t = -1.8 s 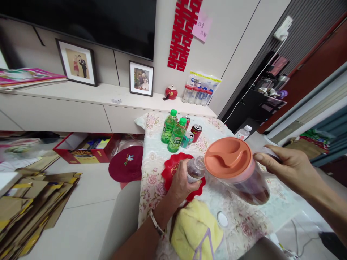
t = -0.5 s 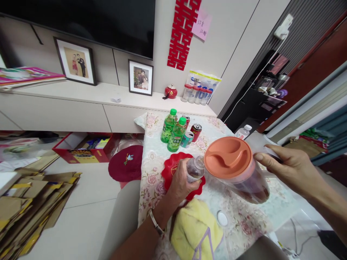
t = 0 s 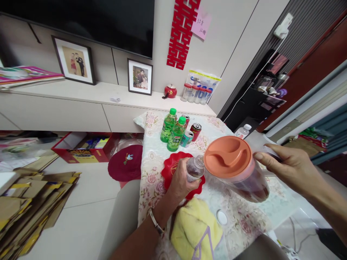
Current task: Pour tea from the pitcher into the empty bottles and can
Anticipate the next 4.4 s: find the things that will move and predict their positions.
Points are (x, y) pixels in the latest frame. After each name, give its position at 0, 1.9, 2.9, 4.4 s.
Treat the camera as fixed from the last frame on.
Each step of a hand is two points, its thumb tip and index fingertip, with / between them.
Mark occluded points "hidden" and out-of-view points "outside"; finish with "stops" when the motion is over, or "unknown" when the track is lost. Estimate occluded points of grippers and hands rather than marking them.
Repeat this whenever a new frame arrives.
clear pitcher with orange lid: (237, 168) hidden (238, 165) (251, 168)
white bottle cap: (222, 217) (222, 217) (222, 217) (232, 205)

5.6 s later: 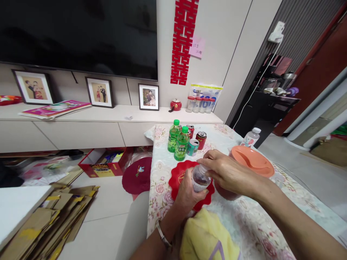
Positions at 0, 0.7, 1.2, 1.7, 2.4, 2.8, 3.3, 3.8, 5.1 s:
small clear plastic bottle: (200, 179) (200, 180) (201, 178) (200, 178) (198, 175) (202, 191) (211, 220) (221, 256) (217, 254)
white bottle cap: (205, 168) (205, 166) (206, 166) (206, 168) (201, 163) (204, 173) (215, 208) (229, 254) (224, 238)
yellow cloth with purple trim: (209, 238) (209, 238) (209, 238) (209, 238) (203, 237) (268, 221) (238, 236) (231, 219) (238, 248)
left hand: (204, 190)/(198, 172) (205, 190)/(198, 171) (205, 189)/(198, 172) (208, 188)/(199, 172) (206, 187)/(198, 169) (216, 210)/(204, 181) unknown
right hand: (210, 169)/(202, 172) (203, 168)/(206, 168) (202, 171)/(197, 167) (200, 169)/(197, 154) (197, 250)/(193, 231) (283, 222)/(286, 198) (235, 248)/(237, 227) (232, 215)/(227, 198) (241, 243)/(234, 228)

